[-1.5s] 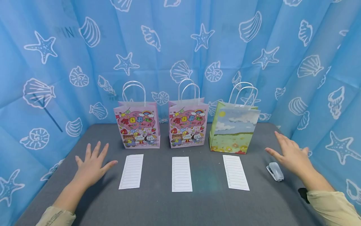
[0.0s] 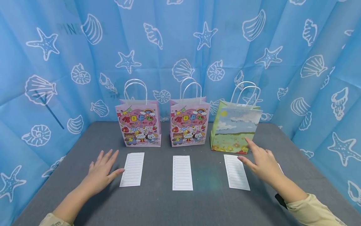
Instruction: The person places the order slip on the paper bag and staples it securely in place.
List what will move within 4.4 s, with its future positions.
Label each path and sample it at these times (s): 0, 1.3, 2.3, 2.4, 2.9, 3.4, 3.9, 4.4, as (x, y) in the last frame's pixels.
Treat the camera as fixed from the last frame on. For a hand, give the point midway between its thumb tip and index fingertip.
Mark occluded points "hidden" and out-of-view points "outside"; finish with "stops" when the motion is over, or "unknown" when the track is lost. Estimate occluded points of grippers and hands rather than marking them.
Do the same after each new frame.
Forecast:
right hand: (245, 147) (219, 156) (200, 158) (198, 159) (186, 160) (176, 158) (163, 159) (153, 158)

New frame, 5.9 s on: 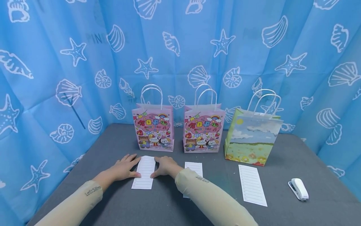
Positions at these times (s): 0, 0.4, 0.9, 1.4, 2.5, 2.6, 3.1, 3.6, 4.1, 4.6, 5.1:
white lined order slip: (144, 173) (144, 172) (145, 174) (145, 171) (151, 153) (151, 152) (152, 149) (153, 137) (152, 132) (152, 128) (153, 126)
left hand: (145, 167) (146, 167) (146, 162) (145, 158) (147, 144) (147, 143) (146, 136) (146, 128) (146, 121) (142, 113) (149, 106)
right hand: (156, 167) (156, 169) (157, 170) (158, 163) (163, 138) (164, 137) (162, 133) (162, 125) (162, 119) (162, 115) (161, 114)

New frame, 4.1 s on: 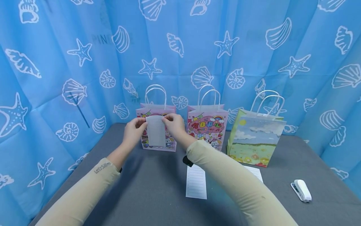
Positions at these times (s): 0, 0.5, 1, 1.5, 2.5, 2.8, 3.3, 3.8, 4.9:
left hand: (150, 121) (146, 113) (152, 106) (154, 110) (155, 112) stops
right hand: (166, 119) (165, 114) (165, 114) (167, 112) (167, 112) (167, 112) (167, 111) (168, 112) (181, 102)

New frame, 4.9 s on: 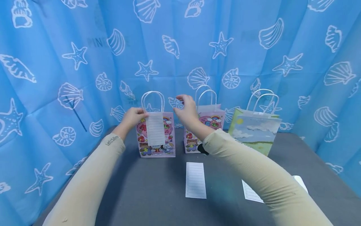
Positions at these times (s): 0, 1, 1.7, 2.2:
right hand: (178, 103) (235, 105) (262, 113) (284, 117)

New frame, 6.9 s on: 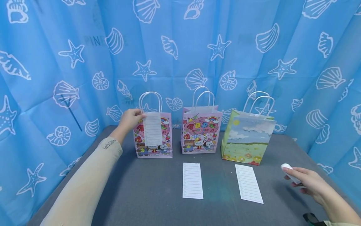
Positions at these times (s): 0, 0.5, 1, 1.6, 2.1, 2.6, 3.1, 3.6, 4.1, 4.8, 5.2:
small white stapler: (292, 174) (287, 164) (280, 157) (275, 154) (270, 150) (263, 146) (254, 142) (246, 142) (237, 137) (229, 132) (222, 130)
right hand: (288, 171) (283, 160) (279, 152) (274, 150) (268, 146) (262, 143) (257, 137) (247, 135) (238, 131) (230, 127) (225, 125)

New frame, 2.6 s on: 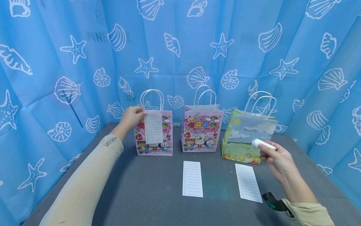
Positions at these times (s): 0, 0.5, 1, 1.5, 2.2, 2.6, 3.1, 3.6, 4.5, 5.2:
small white stapler: (263, 146) (255, 142) (247, 141) (238, 137) (230, 131) (223, 129) (216, 127) (208, 124) (193, 121) (178, 118)
right hand: (263, 143) (258, 137) (248, 134) (239, 131) (232, 126) (226, 125) (219, 123) (209, 121) (195, 119) (181, 116)

